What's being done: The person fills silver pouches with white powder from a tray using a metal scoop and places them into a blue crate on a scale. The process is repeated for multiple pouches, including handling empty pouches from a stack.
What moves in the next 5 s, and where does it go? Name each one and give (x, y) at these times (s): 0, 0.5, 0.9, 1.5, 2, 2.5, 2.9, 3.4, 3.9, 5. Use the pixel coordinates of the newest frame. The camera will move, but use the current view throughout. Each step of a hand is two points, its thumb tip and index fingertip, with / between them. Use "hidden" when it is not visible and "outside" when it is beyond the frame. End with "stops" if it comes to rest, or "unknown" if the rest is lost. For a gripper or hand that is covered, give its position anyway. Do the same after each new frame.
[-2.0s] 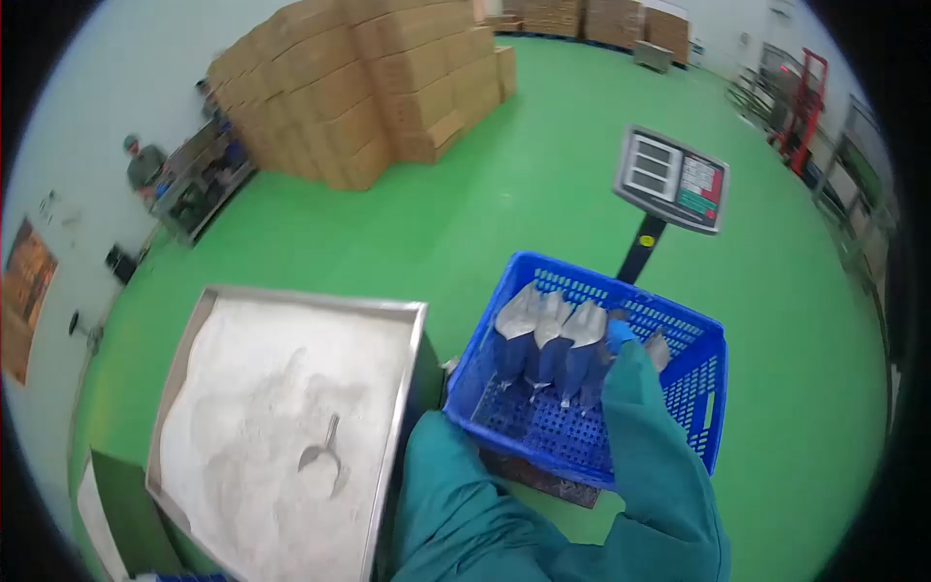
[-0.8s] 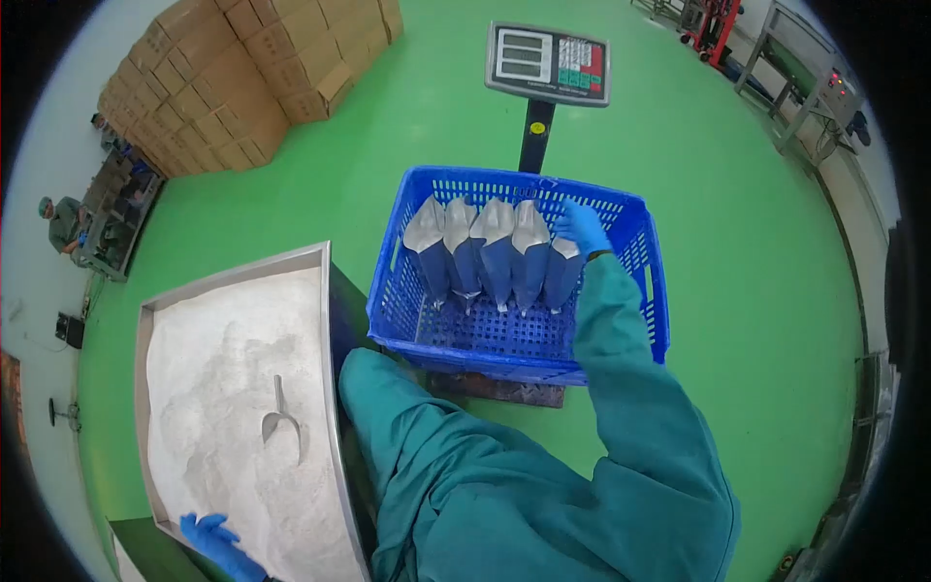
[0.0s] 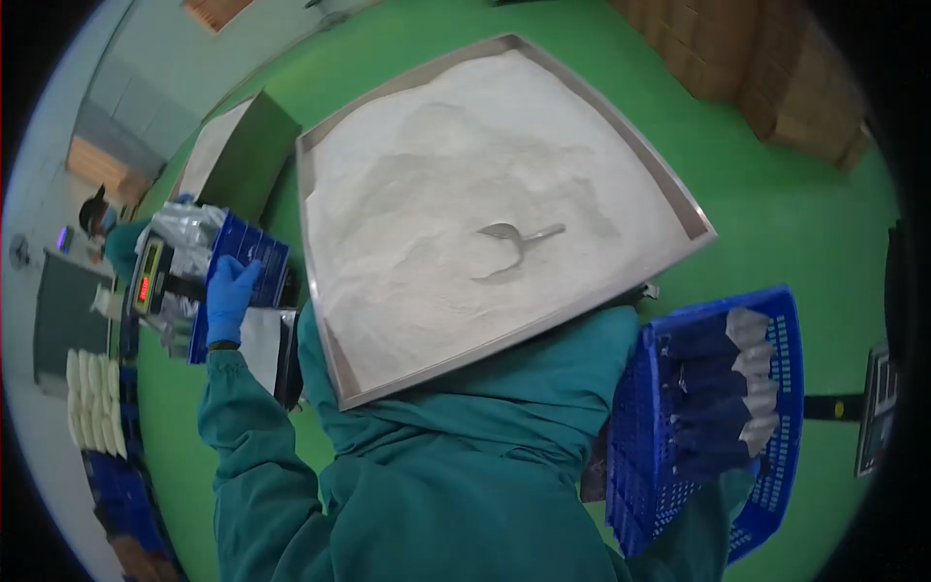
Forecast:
metal scoop: (509, 246) (509, 246) (507, 247) (395, 133) (328, 143) (350, 156) (393, 212) (516, 214) (500, 152) (546, 202)
silver foil pouch: (262, 349) (237, 345) (233, 344) (183, 324) (193, 291) (193, 281) (195, 274) (213, 219) (294, 163) (312, 188)
left hand: (256, 272)/(241, 277) (272, 379)/(264, 378) (254, 370)/(253, 375) (173, 355)/(172, 355) (180, 335)/(180, 329) (184, 329)/(180, 320) (183, 320)/(180, 312) (217, 234)/(217, 220) (349, 160)/(345, 162) (318, 135)/(321, 137)
right hand: (760, 435)/(766, 433) (625, 227)/(614, 232) (497, 247)/(507, 224) (390, 137)/(382, 133) (305, 133)/(322, 130) (308, 154)/(333, 146) (339, 195)/(362, 184) (475, 209)/(483, 200) (464, 147)/(477, 141) (498, 174)/(512, 171)

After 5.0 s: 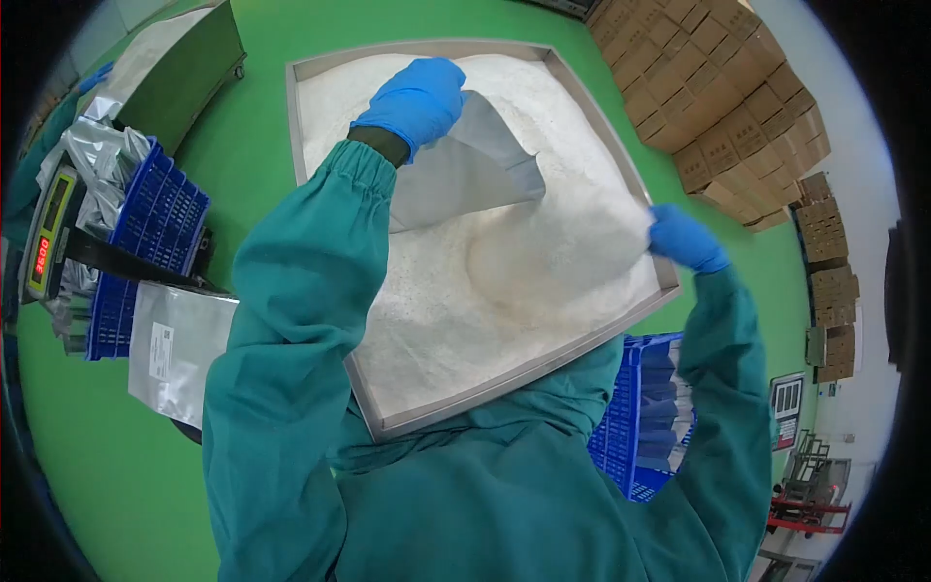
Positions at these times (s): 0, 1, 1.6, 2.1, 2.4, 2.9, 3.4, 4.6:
metal scoop: (589, 240) (525, 278) (547, 117) (528, 254) stops
silver foil pouch: (458, 172) (455, 167) (459, 168) (440, 180) (457, 203) (543, 119) (702, 226) (736, 507)
left hand: (459, 94)/(448, 95) (458, 101)/(441, 101) (454, 97)/(443, 99) (406, 140)/(393, 134) (429, 142)/(422, 134) (398, 21)/(376, 38) (625, 47)/(585, 60) (720, 278)/(696, 273)
right hand: (640, 241)/(638, 237) (554, 277)/(556, 280) (589, 95)/(603, 98) (594, 87)/(597, 104) (589, 169)/(596, 193) (636, 79)/(620, 87) (736, 159)/(725, 185) (761, 497)/(755, 505)

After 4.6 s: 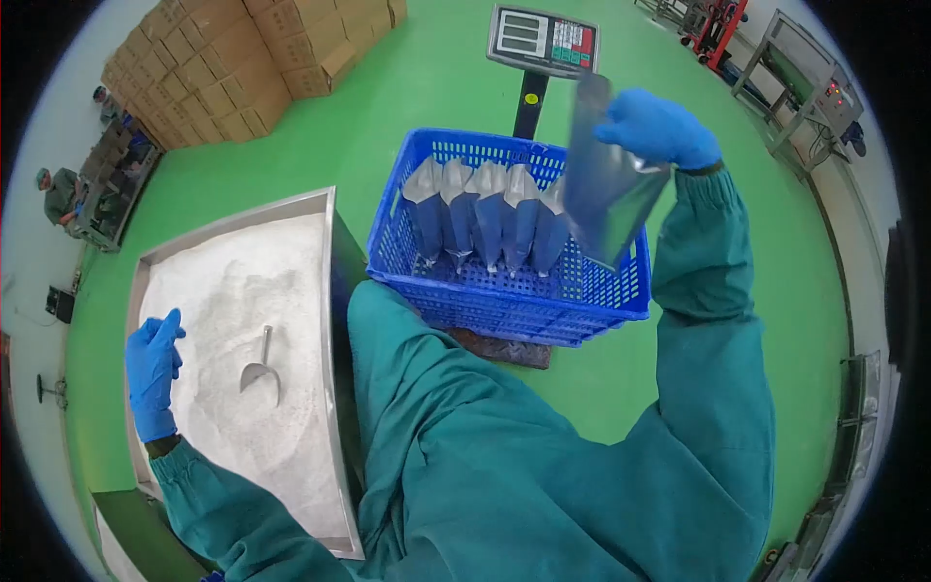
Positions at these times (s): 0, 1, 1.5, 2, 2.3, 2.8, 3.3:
silver foil pouch: (608, 182) (576, 222) (588, 220) stops
silver foil pouch: (550, 228) (550, 228) (557, 200) (555, 212) stops
left hand: (176, 313)/(178, 340) (140, 393)/(143, 410) (129, 473)/(138, 494) unknown
right hand: (603, 133)/(621, 139) (574, 180)/(582, 188) (541, 202)/(547, 205) unknown

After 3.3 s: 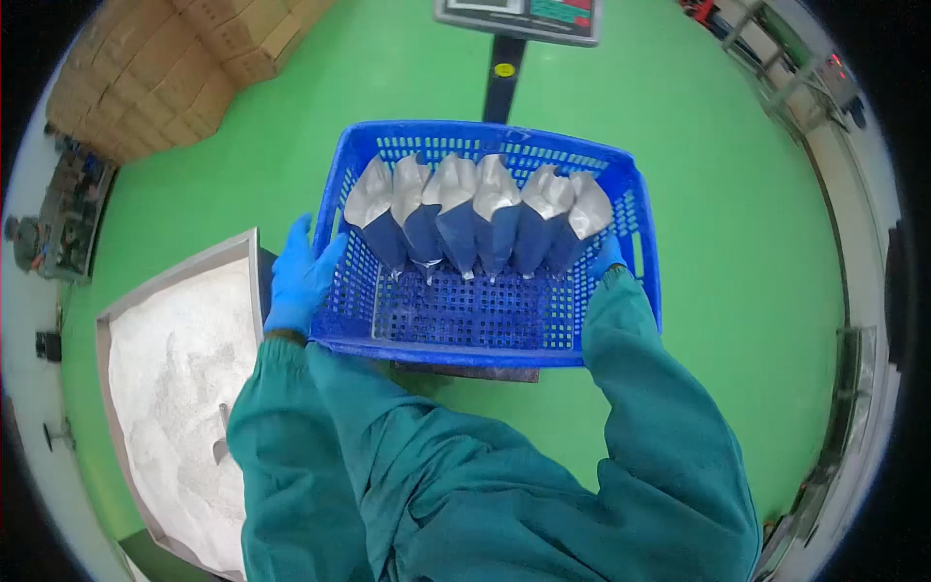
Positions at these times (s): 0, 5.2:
blue plastic crate: (483, 247) (401, 401)
left hand: (337, 240)/(305, 225) outside
right hand: (581, 256)/(599, 236) (198, 572)/(184, 572)

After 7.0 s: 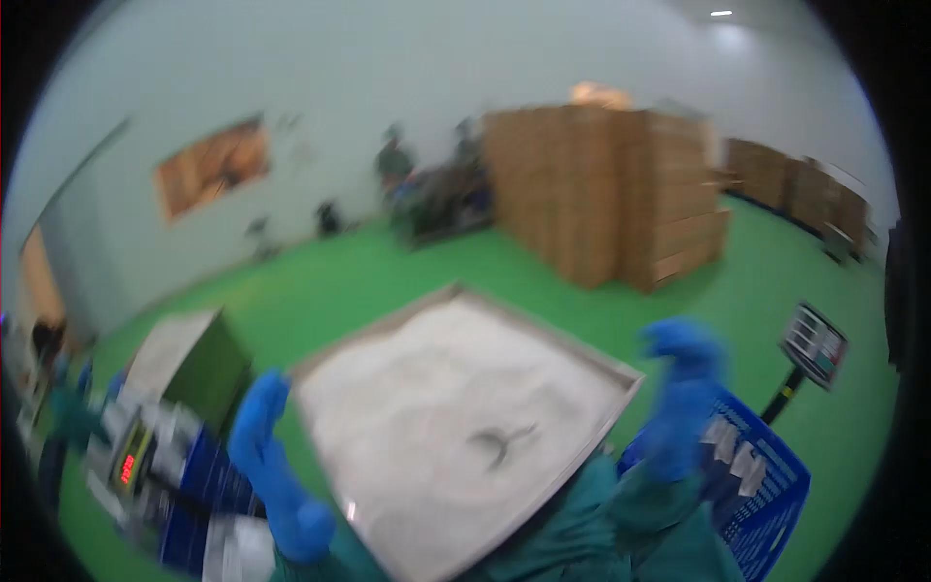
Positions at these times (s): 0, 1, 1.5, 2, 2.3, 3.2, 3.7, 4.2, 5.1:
metal scoop: (496, 444) (496, 444) (458, 438) (444, 412) (469, 447) (426, 357) (495, 474) (420, 383) (514, 406)
silver foil pouch: (240, 550) (259, 556) (246, 552) (212, 538) (278, 434) (410, 404) stops
left hand: (272, 461)/(249, 396) outside (289, 581)/outside (222, 559)/(218, 564) (259, 484)/(257, 462) (377, 379)/(377, 381) (377, 377)/(371, 382) (385, 379)/(382, 386) (386, 372)/(379, 376)
right hand: (676, 374)/(668, 335) (502, 426)/(511, 420) (489, 431)/(498, 428) (470, 428)/(473, 425) (487, 451)/(489, 450) (457, 327)/(467, 320) (511, 462)/(513, 462) (434, 354)/(441, 347) (503, 381)/(514, 387)

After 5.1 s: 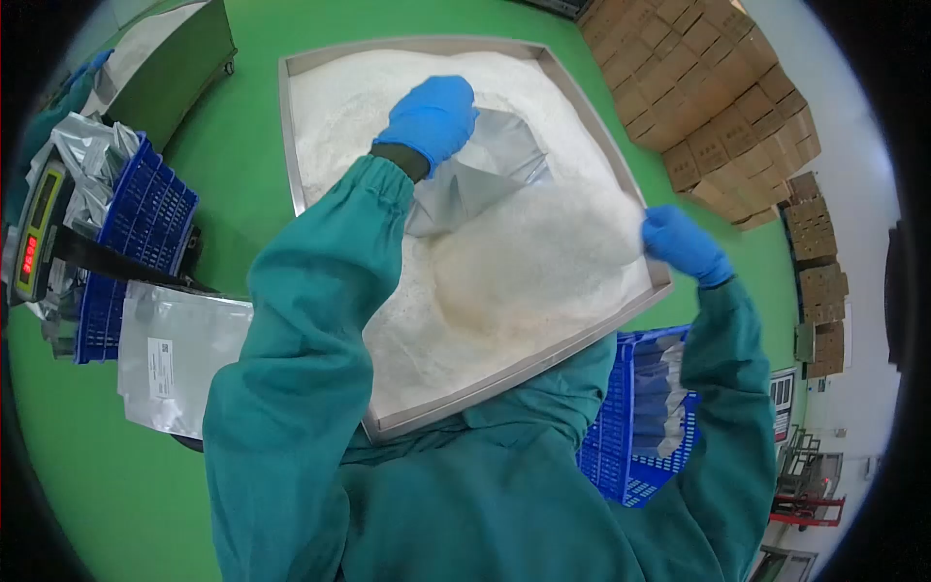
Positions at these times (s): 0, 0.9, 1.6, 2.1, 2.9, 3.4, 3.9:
metal scoop: (579, 236) (514, 274) stops
silver foil pouch: (480, 175) (499, 185) (581, 192) (731, 278) (681, 485) (677, 458) (677, 458)
blue plastic crate: (643, 415) (643, 415) (643, 415) (643, 415) (643, 415) (681, 426) (650, 414)
left hand: (476, 110)/(457, 109) (474, 134)/(452, 129) (629, 94)/(581, 95) outside (583, 144)/(555, 151) (665, 305)/(662, 297) (662, 362)/(674, 331)
right hand: (638, 230)/(637, 241) (534, 167)/(547, 189) (750, 228)/(737, 231) (826, 346)/(820, 318) (693, 480)/(691, 486) (685, 483)/(689, 482) (647, 441)/(646, 441)

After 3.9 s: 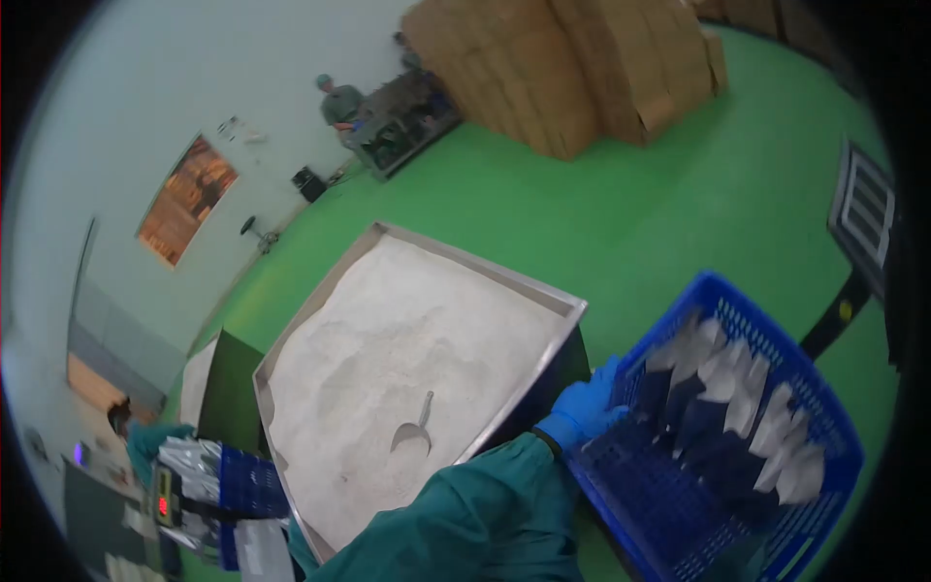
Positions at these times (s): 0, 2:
left hand: (623, 411)/(611, 357) (226, 496)/(229, 507)
right hand: (773, 456)/(777, 453) (802, 438)/(802, 440)

